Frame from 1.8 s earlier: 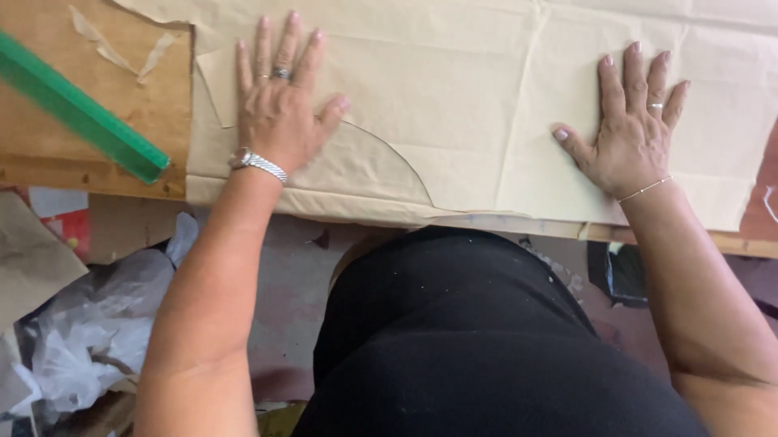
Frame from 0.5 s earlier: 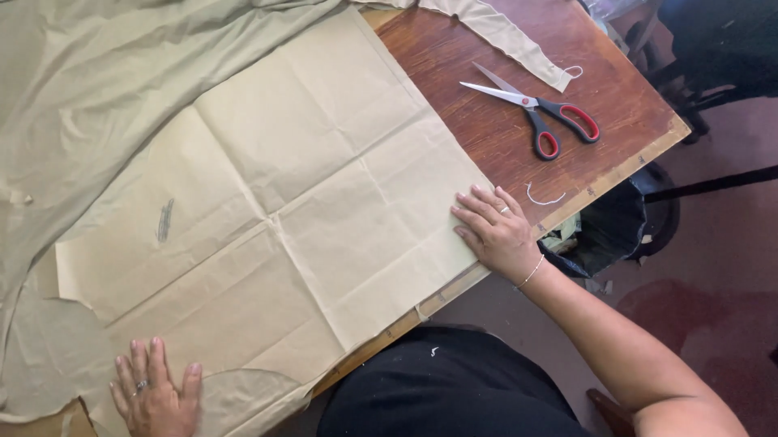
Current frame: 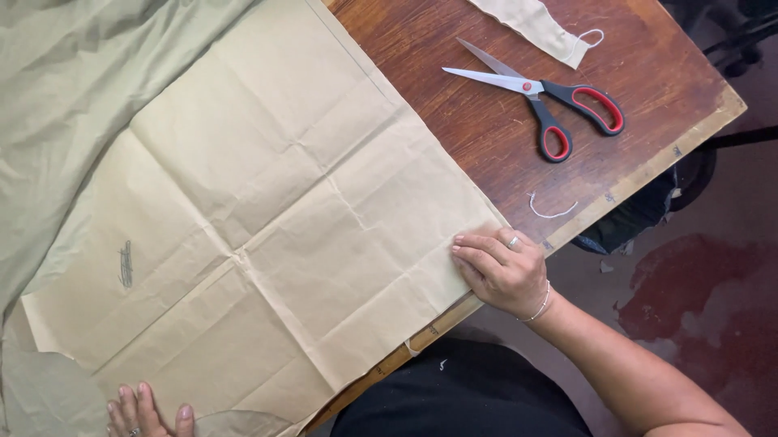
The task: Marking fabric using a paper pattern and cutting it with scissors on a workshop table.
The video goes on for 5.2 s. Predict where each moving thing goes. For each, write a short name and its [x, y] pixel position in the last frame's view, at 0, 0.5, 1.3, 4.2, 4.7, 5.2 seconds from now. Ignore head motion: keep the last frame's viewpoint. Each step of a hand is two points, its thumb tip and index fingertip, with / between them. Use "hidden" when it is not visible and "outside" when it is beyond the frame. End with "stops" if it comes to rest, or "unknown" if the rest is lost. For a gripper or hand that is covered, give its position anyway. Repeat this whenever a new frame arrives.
left hand: [184, 406]/[141, 384] [187, 403]/[144, 383] [184, 405]/[131, 389] outside outside outside
right hand: [453, 250]/[459, 249] [453, 247]/[459, 249] [446, 242]/[467, 227] unknown

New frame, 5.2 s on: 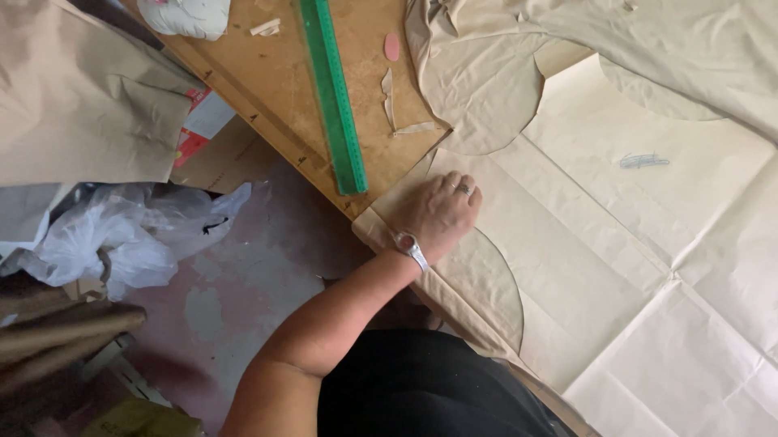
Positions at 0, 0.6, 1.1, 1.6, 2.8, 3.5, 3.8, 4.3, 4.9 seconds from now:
pink-orange tailor's chalk: [391, 47] [391, 47] [380, 60] hidden [437, 142] [493, 147] [494, 141] [546, 113] [526, 134]
left hand: [473, 196]/[469, 190] [507, 278]/[482, 195] [492, 282]/[481, 202] [490, 282]/[479, 217] [479, 249]/[483, 200] [471, 244]/[482, 202] [472, 245]/[483, 204] [498, 216]/[498, 193] [493, 200]/[495, 193]
right hand: [743, 387]/[756, 374] [393, 57]/[407, 54] [390, 63]/[392, 71] [410, 187]/[412, 185] [448, 139]/[442, 139] [505, 138]/[496, 139] [503, 133]/[496, 138] [542, 111]/[549, 113] [517, 135]/[532, 133]

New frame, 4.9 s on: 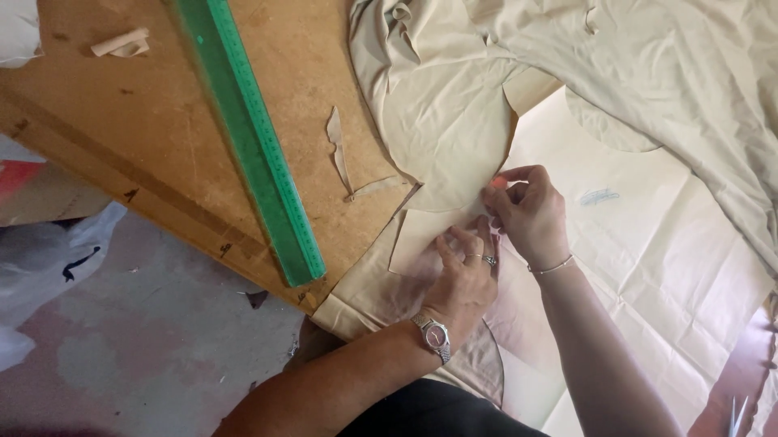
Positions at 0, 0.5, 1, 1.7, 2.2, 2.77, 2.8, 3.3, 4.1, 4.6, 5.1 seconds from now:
pink-orange tailor's chalk: [498, 183] [514, 143] [510, 99] [519, 283] [440, 293] [434, 291] [441, 293] [492, 327] [508, 353] [518, 404] [529, 414]
left hand: [475, 271]/[473, 257] [474, 267]/[491, 234] [474, 264]/[491, 232] [492, 282]/[498, 236] [466, 256]/[476, 245] [463, 258]/[489, 252] [462, 261]/[489, 251] [466, 256]/[479, 249] [523, 323]/[533, 296] [527, 335]/[540, 302] [526, 332]/[542, 294]
right hand: [492, 189]/[505, 182] [510, 152]/[520, 141] [509, 105]/[516, 96] [520, 286]/[518, 278] [455, 299]/[452, 293] [445, 295]/[437, 292] [450, 299]/[444, 296] [498, 330]/[496, 329] [514, 356]/[513, 354] [520, 408]/[523, 408] [534, 418]/[532, 411]

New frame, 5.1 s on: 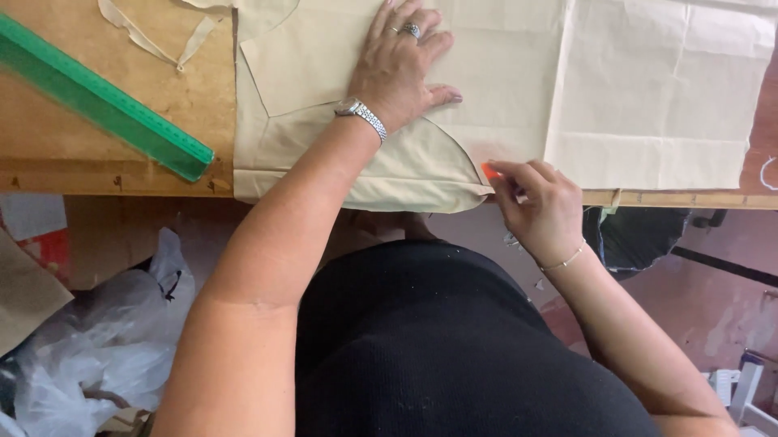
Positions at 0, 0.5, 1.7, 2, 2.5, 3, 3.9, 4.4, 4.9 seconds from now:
pink-orange tailor's chalk: [490, 171] [465, 152] hidden hidden hidden hidden hidden [665, 204] [661, 204]
left hand: [460, 98]/[447, 44] [459, 99]/[445, 47] [542, 148]/[559, 135] [543, 153]/[569, 140] [543, 191]/[573, 140] [538, 204]/[572, 140] [540, 200]/[573, 139] [544, 201]/[573, 140] [547, 202]/[575, 140]
right hand: [497, 173]/[489, 167] [472, 158]/[466, 151] [523, 186]/[515, 181] [531, 187]/[510, 179] [598, 189]/[576, 186] [596, 187]/[589, 185] [579, 206]/[578, 203] [653, 212]/[651, 203] [628, 228]/[639, 227]

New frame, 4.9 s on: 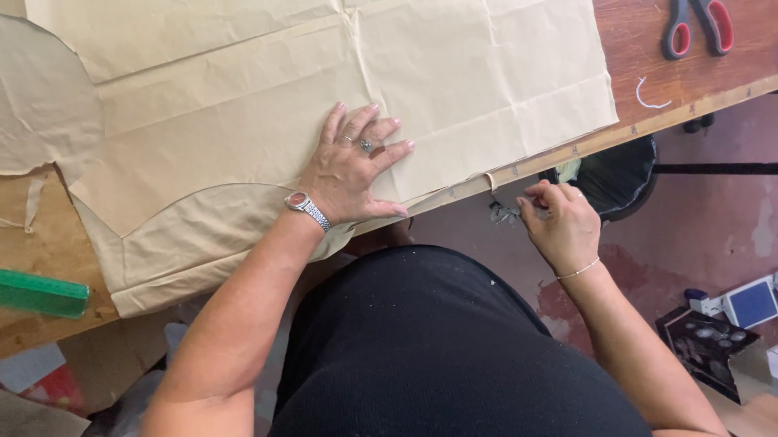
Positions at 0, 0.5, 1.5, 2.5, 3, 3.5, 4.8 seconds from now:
pink-orange tailor's chalk: [527, 172] [523, 174] hidden [558, 133] [561, 102] [582, 113] [613, 85]
left hand: [409, 213]/[408, 148] [408, 216]/[407, 149] [405, 214]/[406, 147] [414, 212]/[419, 145] [417, 214]/[421, 144] [485, 152]/[477, 105] [606, 110]/[599, 2]
right hand: [523, 199]/[529, 196] [515, 184]/[507, 180] [458, 180]/[452, 182] [572, 133]/[573, 127] [565, 110]/[572, 110] [588, 121]/[595, 123] [617, 95]/[615, 78]

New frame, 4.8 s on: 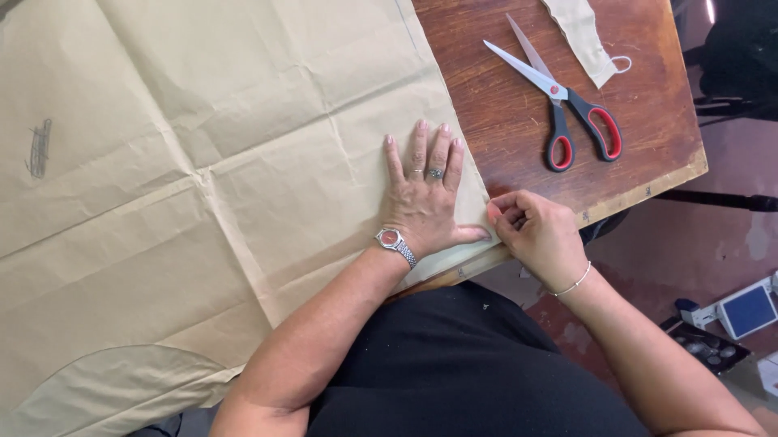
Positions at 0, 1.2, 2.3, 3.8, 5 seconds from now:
pink-orange tailor's chalk: [492, 211] [411, 85] outside hidden hidden
left hand: [485, 239]/[459, 142] [468, 208]/[446, 157] [320, 32]/outside [317, 30]/outside [309, 32]/outside
right hand: [497, 222]/[493, 204] [411, 87]/[423, 89] outside outside outside

